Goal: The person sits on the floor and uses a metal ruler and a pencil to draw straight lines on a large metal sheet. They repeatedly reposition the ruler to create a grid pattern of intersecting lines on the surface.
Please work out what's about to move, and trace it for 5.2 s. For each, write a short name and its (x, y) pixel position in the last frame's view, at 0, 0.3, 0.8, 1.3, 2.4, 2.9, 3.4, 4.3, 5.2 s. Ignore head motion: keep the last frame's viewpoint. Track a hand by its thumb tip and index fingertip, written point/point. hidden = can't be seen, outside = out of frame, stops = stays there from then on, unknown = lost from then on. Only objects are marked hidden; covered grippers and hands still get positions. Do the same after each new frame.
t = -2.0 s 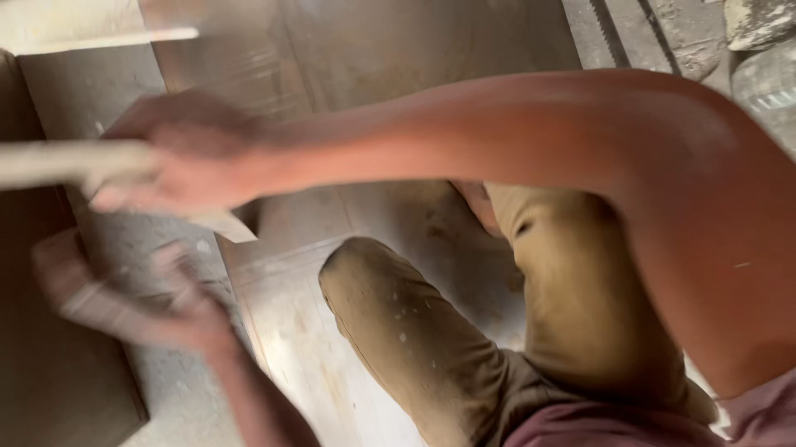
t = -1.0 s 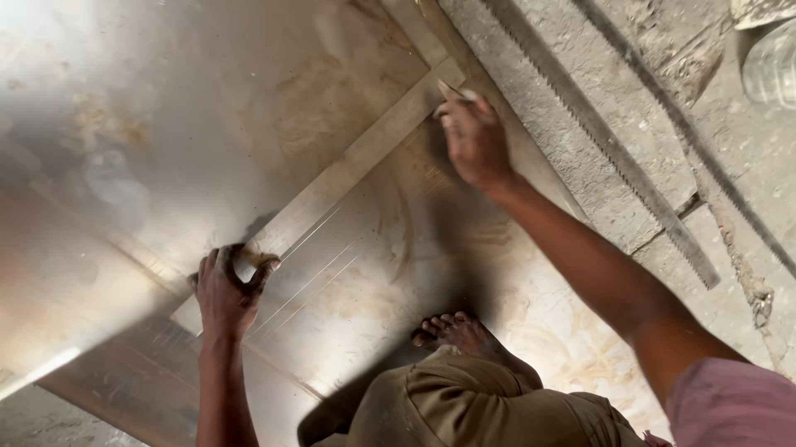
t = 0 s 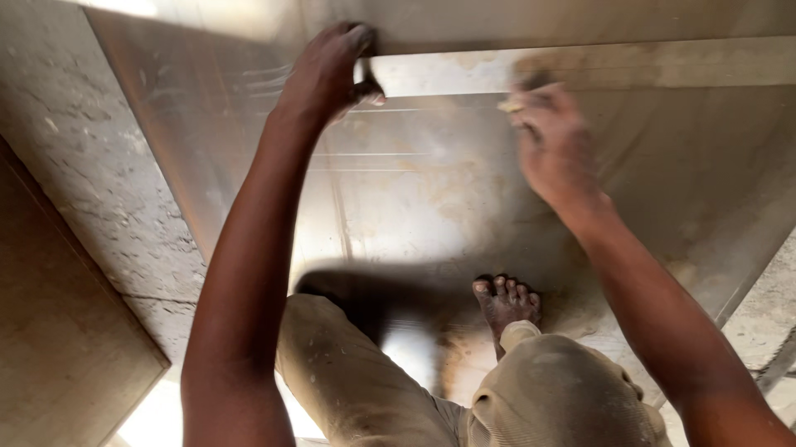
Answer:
L-shaped metal ruler: (585, 66) (556, 64) (540, 62) (538, 61) (549, 56) (258, 110) (271, 115) (254, 122) (293, 126)
short yellow pencil: (511, 107) (430, 95) (433, 96) (450, 110) (461, 211) (492, 153) (486, 72) (478, 93) (557, 138)
left hand: (381, 100)/(372, 50) (385, 94)/(377, 49) (382, 93)/(372, 58) (383, 92)/(373, 55) (373, 93)/(361, 53) (237, 112)/(208, 93) (256, 117)/(227, 102) (240, 122)/(214, 108) (254, 123)/(229, 108)
right hand: (523, 115)/(517, 90) (437, 105)/(432, 91) (439, 106)/(438, 93) (461, 152)/(455, 147) (476, 206)/(473, 211) (510, 157)/(500, 139) (491, 96)/(497, 71) (480, 117)/(486, 92) (570, 164)/(577, 126)

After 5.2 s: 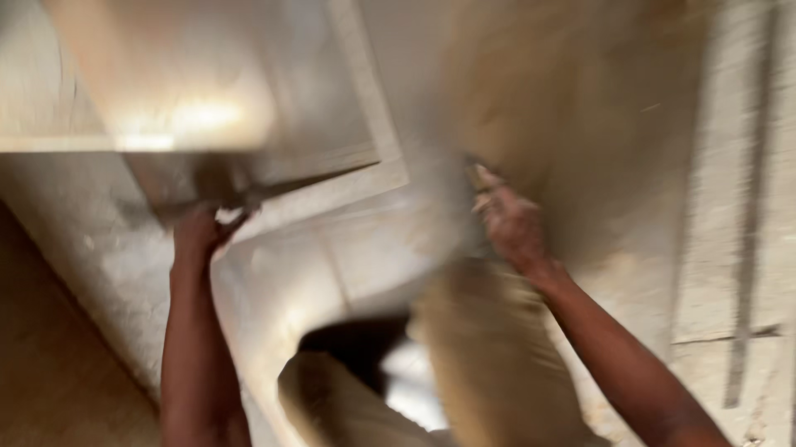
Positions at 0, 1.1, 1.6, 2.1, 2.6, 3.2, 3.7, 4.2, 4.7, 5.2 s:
L-shaped metal ruler: (284, 209) outside outside outside outside outside outside outside outside outside
short yellow pencil: (478, 180) outside outside outside outside outside outside outside outside outside
left hand: (252, 212)/(231, 204) outside outside outside outside outside outside outside outside outside
right hand: (493, 197)/(489, 170) outside outside outside outside outside outside outside outside outside

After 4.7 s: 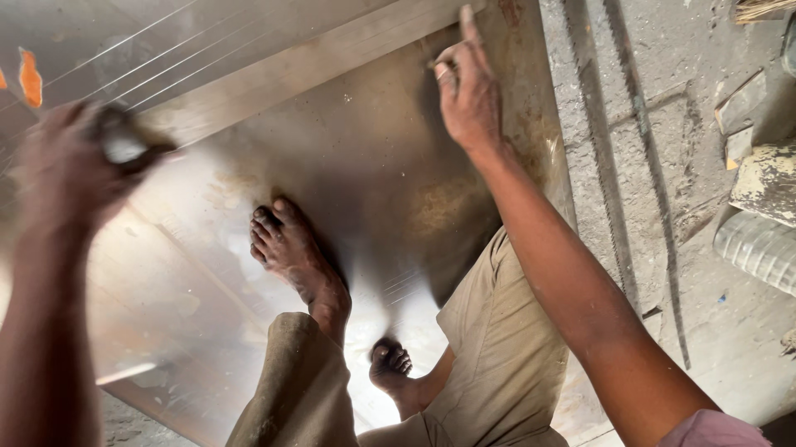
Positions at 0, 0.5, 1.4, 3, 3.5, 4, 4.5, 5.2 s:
L-shaped metal ruler: (267, 82) (217, 124) (213, 126) (221, 121) (228, 125) (234, 129) (336, 213) (399, 201)
short yellow pencil: (433, 65) (381, 103) (342, 150) (237, 162) (212, 159) (270, 151) (480, 161) (499, 206)
left hand: (180, 163)/(138, 135) (128, 202)/(83, 183) (134, 197)/(108, 188) (145, 196)/(124, 193) unknown
right hand: (440, 62)/(441, 65) (389, 106)/(393, 102) (344, 154)/(337, 144) (241, 172)/(237, 162) (219, 162)/(211, 155) (276, 158)/(274, 154) (485, 156)/(490, 143) (502, 216)/(502, 210)

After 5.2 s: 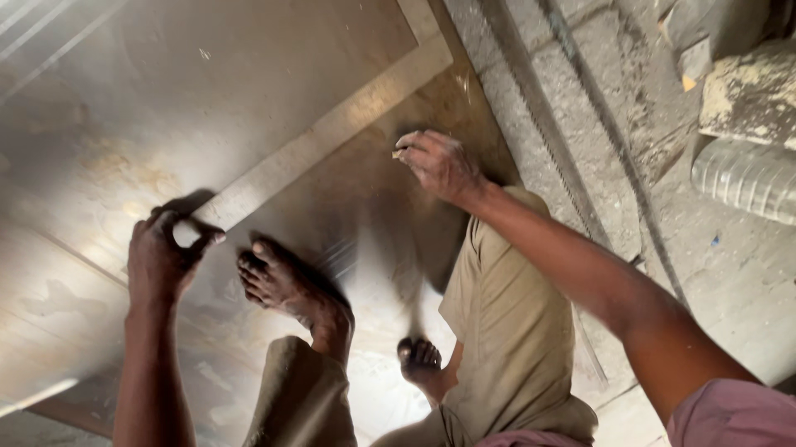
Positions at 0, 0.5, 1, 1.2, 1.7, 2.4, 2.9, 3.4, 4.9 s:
L-shaped metal ruler: (289, 161) (299, 149) (299, 149) (299, 148) (299, 148) (288, 160) (211, 219) (211, 222) (206, 224)
short yellow pencil: (399, 153) (405, 146) (384, 126) (377, 124) (391, 137) (369, 163) (354, 181) (355, 186) (230, 242)
left hand: (222, 233)/(208, 225) (223, 230)/(214, 192) (224, 233)/(210, 226) (223, 234)/(209, 222) (223, 231)/(201, 213) (222, 230)/(199, 210) (144, 298)/(125, 283) (138, 295)/(130, 266) (149, 295)/(111, 276)
right hand: (405, 163)/(402, 156) (405, 154)/(399, 142) (385, 131)/(381, 120) (383, 128)/(380, 124) (393, 139)/(390, 129) (414, 203)/(410, 199) (358, 179)/(359, 175) (358, 188)/(361, 184) (235, 246)/(223, 239)

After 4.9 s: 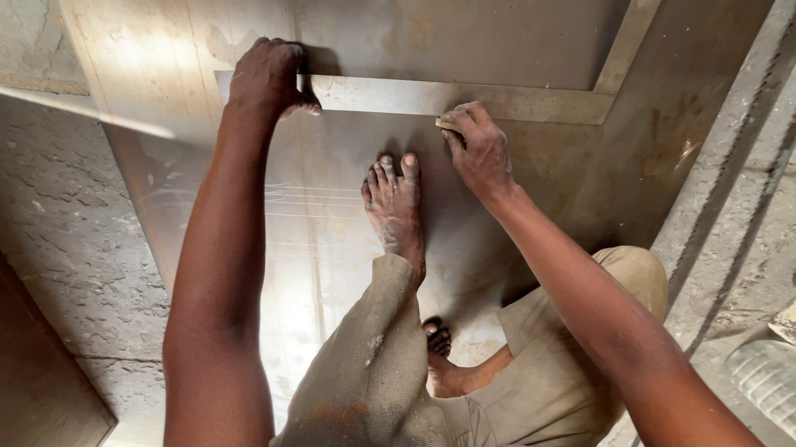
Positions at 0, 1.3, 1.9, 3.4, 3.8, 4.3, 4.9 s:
L-shaped metal ruler: (410, 97) (411, 97) (407, 101) (648, 33) (638, 38) (625, 72) (632, 65)
short yellow pencil: (446, 125) (421, 126) (398, 123) hidden hidden hidden hidden
left hand: (315, 116)/(301, 75) (314, 113)/(305, 77) (315, 118)/(304, 79) (636, 45)/outside (655, 8)/outside (659, 10)/outside (667, 12)/outside
right hand: (445, 132)/(446, 118) (419, 133)/(420, 120) (401, 124)/(401, 121) (571, 202)/(616, 179) (567, 206)/(608, 181) stops

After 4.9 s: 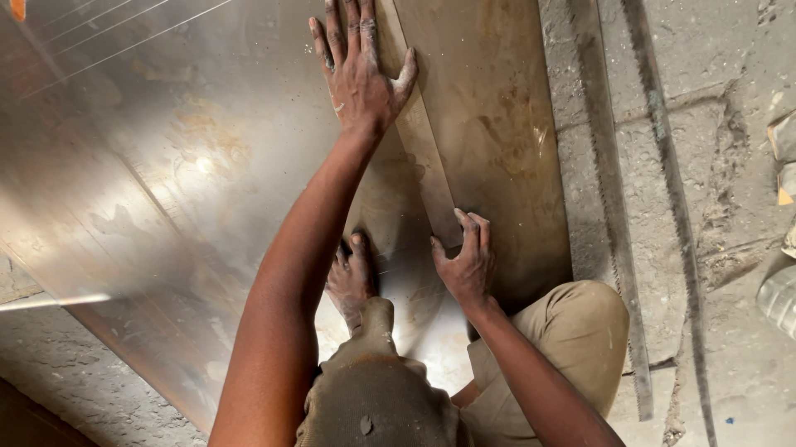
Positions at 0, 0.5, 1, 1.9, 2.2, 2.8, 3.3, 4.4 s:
L-shaped metal ruler: (409, 106) (409, 109) (411, 113) (410, 121) (420, 119) (359, 166) (201, 150) (224, 157)
left hand: (410, 51)/outside (406, 47)/outside (403, 48)/(359, 4) (394, 47)/(363, 10) (415, 53)/outside (167, 346)/(136, 330) (213, 180)/(158, 147) (227, 144)/(174, 96)

